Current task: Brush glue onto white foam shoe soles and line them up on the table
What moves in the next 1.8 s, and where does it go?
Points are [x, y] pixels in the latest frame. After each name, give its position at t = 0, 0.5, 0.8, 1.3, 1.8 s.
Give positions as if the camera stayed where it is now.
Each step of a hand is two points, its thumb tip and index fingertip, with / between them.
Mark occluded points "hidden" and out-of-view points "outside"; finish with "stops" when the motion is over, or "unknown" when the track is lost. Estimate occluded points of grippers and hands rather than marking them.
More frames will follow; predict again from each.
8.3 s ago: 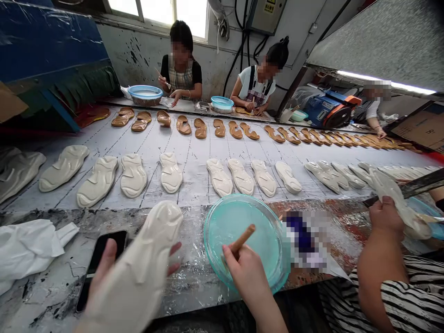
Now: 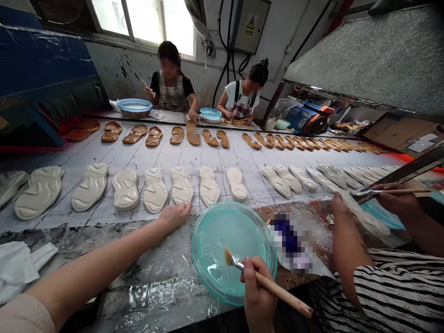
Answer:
wooden-handled glue brush: [267, 283] [267, 279] [265, 275] [263, 273] [259, 278]
left hand: [187, 217]/[187, 209] [193, 211]/[194, 202] [195, 204]/[196, 196] [222, 187]/[224, 181] [235, 186]/[238, 180]

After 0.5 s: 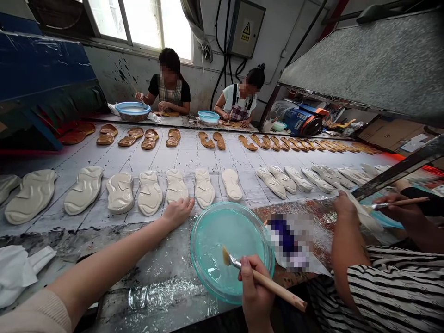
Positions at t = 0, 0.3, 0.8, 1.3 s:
left hand: [190, 213]/[191, 204] [193, 206]/[193, 198] [219, 189]/[222, 183] [232, 187]/[235, 181]

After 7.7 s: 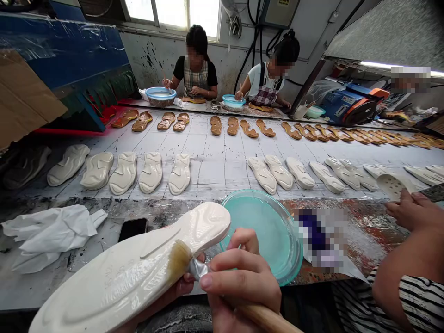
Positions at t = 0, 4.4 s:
white foam shoe sole: [132, 276] [163, 229]
left hand: [176, 248]/[183, 242] [146, 185]/[181, 182]

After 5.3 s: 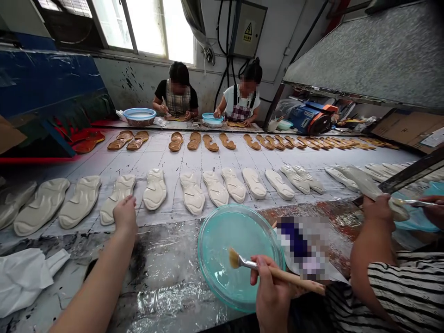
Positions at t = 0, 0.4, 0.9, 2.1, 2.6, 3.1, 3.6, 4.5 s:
wooden-handled glue brush: [276, 273] [267, 266] [266, 261] [266, 258] [264, 259] stops
left hand: [140, 190]/[138, 189] [179, 215]/[180, 215] [183, 217]/[182, 217] [180, 213]/[180, 212] stops
right hand: [258, 257]/[250, 258] [256, 253]/[248, 256] [254, 249]/[246, 253] [254, 247]/[245, 250] [252, 248]/[244, 251] [251, 250]/[243, 253] stops

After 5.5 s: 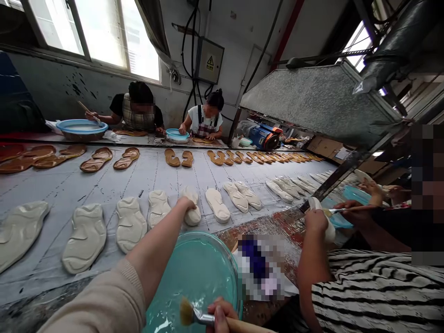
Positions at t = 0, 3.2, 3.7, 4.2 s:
left hand: [201, 193]/[198, 191] outside outside/[72, 320] outside/[85, 315]

